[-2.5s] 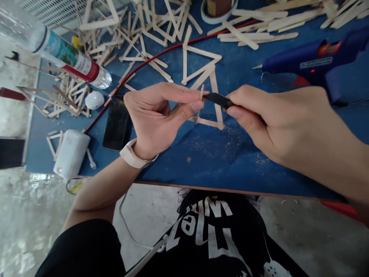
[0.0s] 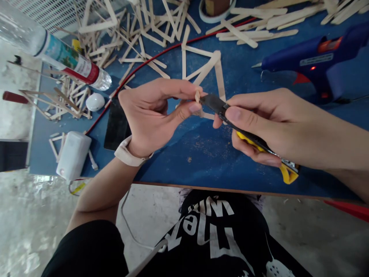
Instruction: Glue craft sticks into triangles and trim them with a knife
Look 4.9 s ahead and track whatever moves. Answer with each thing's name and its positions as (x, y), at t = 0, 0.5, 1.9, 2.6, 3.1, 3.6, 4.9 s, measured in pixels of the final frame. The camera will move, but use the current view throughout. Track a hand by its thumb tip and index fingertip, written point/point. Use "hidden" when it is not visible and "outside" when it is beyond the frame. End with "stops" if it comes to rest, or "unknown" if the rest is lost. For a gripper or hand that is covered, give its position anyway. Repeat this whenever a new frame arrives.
craft stick triangle with extra stick: (209, 88) (211, 120) (207, 119) (206, 102) (206, 113) (208, 98) (202, 113)
black and yellow utility knife: (242, 129) (227, 107) (224, 109) (242, 126) (227, 108) hidden (225, 98)
left hand: (205, 109)/(203, 90) (209, 119)/(205, 96) (210, 127)/(207, 95) (208, 130)/(207, 91) (206, 121)/(206, 95) (207, 124)/(206, 93) (202, 108)/(205, 89)
right hand: (219, 114)/(216, 130) (258, 104)/(226, 118) (237, 111)/(222, 122) (218, 115)/(227, 136) (228, 112)/(233, 128) unknown

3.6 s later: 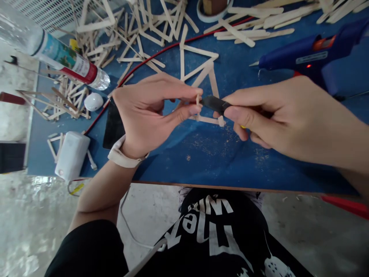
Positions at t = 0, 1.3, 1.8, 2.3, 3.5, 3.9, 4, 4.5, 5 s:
craft stick triangle with extra stick: (206, 96) (200, 111) (196, 108) (200, 112) (199, 129) (211, 145) (199, 146) (211, 147) (211, 147)
black and yellow utility knife: hidden (223, 96) (226, 95) (229, 93) hidden (234, 96) (240, 97) (257, 81) (257, 78)
left hand: (206, 122)/(204, 90) (200, 106)/(204, 87) (202, 107)/(203, 88) (202, 107)/(199, 89) (199, 116)/(203, 97) (202, 109)/(203, 98) (204, 111)/(205, 101) (216, 122)/(215, 109) (217, 120)/(214, 113)

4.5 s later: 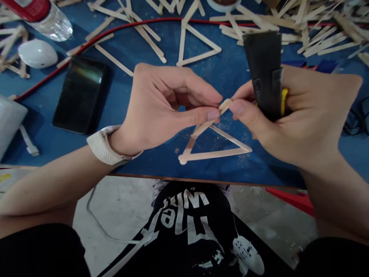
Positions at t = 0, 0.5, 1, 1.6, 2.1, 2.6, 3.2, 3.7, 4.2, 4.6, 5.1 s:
craft stick triangle with extra stick: (212, 141) (212, 142) (216, 161) (237, 54) (227, 78) (226, 134) (209, 123) (201, 126) (203, 106) (198, 101) (203, 101)
black and yellow utility knife: (268, 85) (271, 81) (272, 130) outside hidden (280, 52) (244, 103) (233, 107) (225, 107) (225, 98) (227, 93)
left hand: (223, 116)/(228, 102) (226, 114)/(222, 107) (210, 93)/(217, 93) (195, 58)/(206, 65) unknown
right hand: (226, 113)/(228, 106) (231, 101)/(235, 113) (230, 143)/(238, 143) outside/(276, 1) outside (226, 81)/(229, 90) (236, 109)/(230, 103) (228, 113)/(228, 116) (222, 114)/(228, 122) (219, 105)/(232, 122) (221, 99)/(233, 112)

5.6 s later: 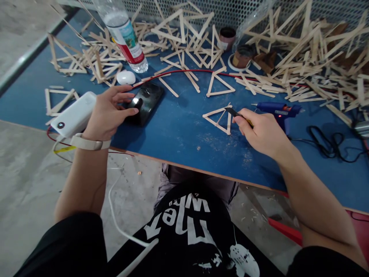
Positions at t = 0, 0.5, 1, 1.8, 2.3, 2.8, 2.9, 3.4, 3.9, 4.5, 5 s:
black and yellow utility knife: (238, 116) (239, 116) (243, 112) (246, 112) (247, 112) (249, 116) (249, 117) (249, 117) (247, 118) stops
left hand: (144, 106)/(131, 89) (143, 107)/(132, 92) (204, 113)/(208, 103) (144, 123)/(139, 114) (147, 116)/(137, 98) (151, 108)/(145, 92) (152, 108)/(145, 93) (151, 105)/(147, 89) (149, 106)/(144, 92) (149, 105)/(146, 89) (149, 102)/(147, 89)

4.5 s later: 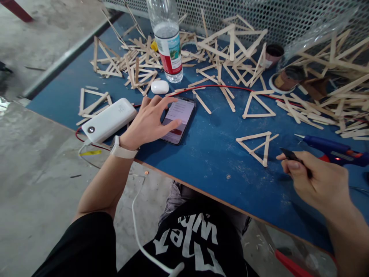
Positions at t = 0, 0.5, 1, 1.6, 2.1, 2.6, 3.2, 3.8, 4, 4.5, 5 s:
craft stick triangle with extra stick: (257, 146) (257, 146) (257, 146) (257, 146) (257, 146) (257, 146) (259, 151) (262, 150) (267, 149) (273, 149) (270, 155)
black and yellow utility knife: (293, 158) (293, 158) (293, 158) (294, 159) (293, 158) (308, 157) (303, 156) (299, 155) (298, 153) (292, 154) (292, 154)
left hand: (180, 120)/(178, 102) (180, 118)/(180, 103) (184, 132)/(182, 110) (184, 147)/(185, 121) (192, 137)/(190, 116) (272, 140)/(287, 131) (268, 142)/(281, 138) (271, 145)/(275, 141) (283, 143)/(280, 137) (292, 147)/(282, 138) (296, 147)/(280, 140)
right hand: (286, 159)/(278, 157) (286, 159)/(278, 158) (286, 159)/(277, 157) (286, 158)/(277, 158) (287, 158)/(277, 157) (296, 157)/(283, 154) (296, 156)/(284, 153) (292, 155)/(283, 145) (291, 154)/(281, 145) (287, 155)/(276, 145) (286, 155)/(277, 145)

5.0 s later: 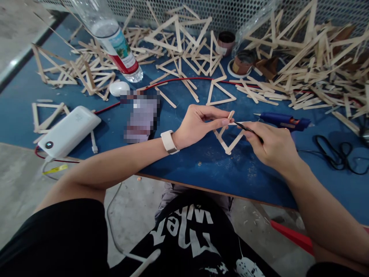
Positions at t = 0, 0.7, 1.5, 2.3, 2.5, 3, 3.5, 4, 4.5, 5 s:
craft stick triangle with extra stick: (229, 135) (229, 136) (226, 138) (226, 127) (213, 132) (218, 145) (225, 157) (218, 144) (217, 144) (214, 140)
black and yellow utility knife: (248, 130) (246, 129) (248, 131) (248, 133) (255, 132) (253, 140) (253, 143) (250, 133) (247, 133) (248, 142)
left hand: (237, 122)/(233, 119) (239, 126)/(231, 124) (236, 123)/(229, 123) (234, 128)/(230, 122) (232, 128)/(232, 117) (232, 134)/(232, 136) (236, 154)/(242, 149) (236, 132)/(236, 125) (235, 132)/(236, 125) (232, 131)/(237, 130)
right hand: (243, 132)/(236, 125) (242, 132)/(235, 124) (243, 132)/(236, 126) (241, 133)/(234, 127) (243, 132)/(238, 126) (233, 141)/(235, 136) (233, 147)/(237, 146) (249, 136)/(235, 125) (246, 136)/(233, 124) (243, 137)/(228, 134)

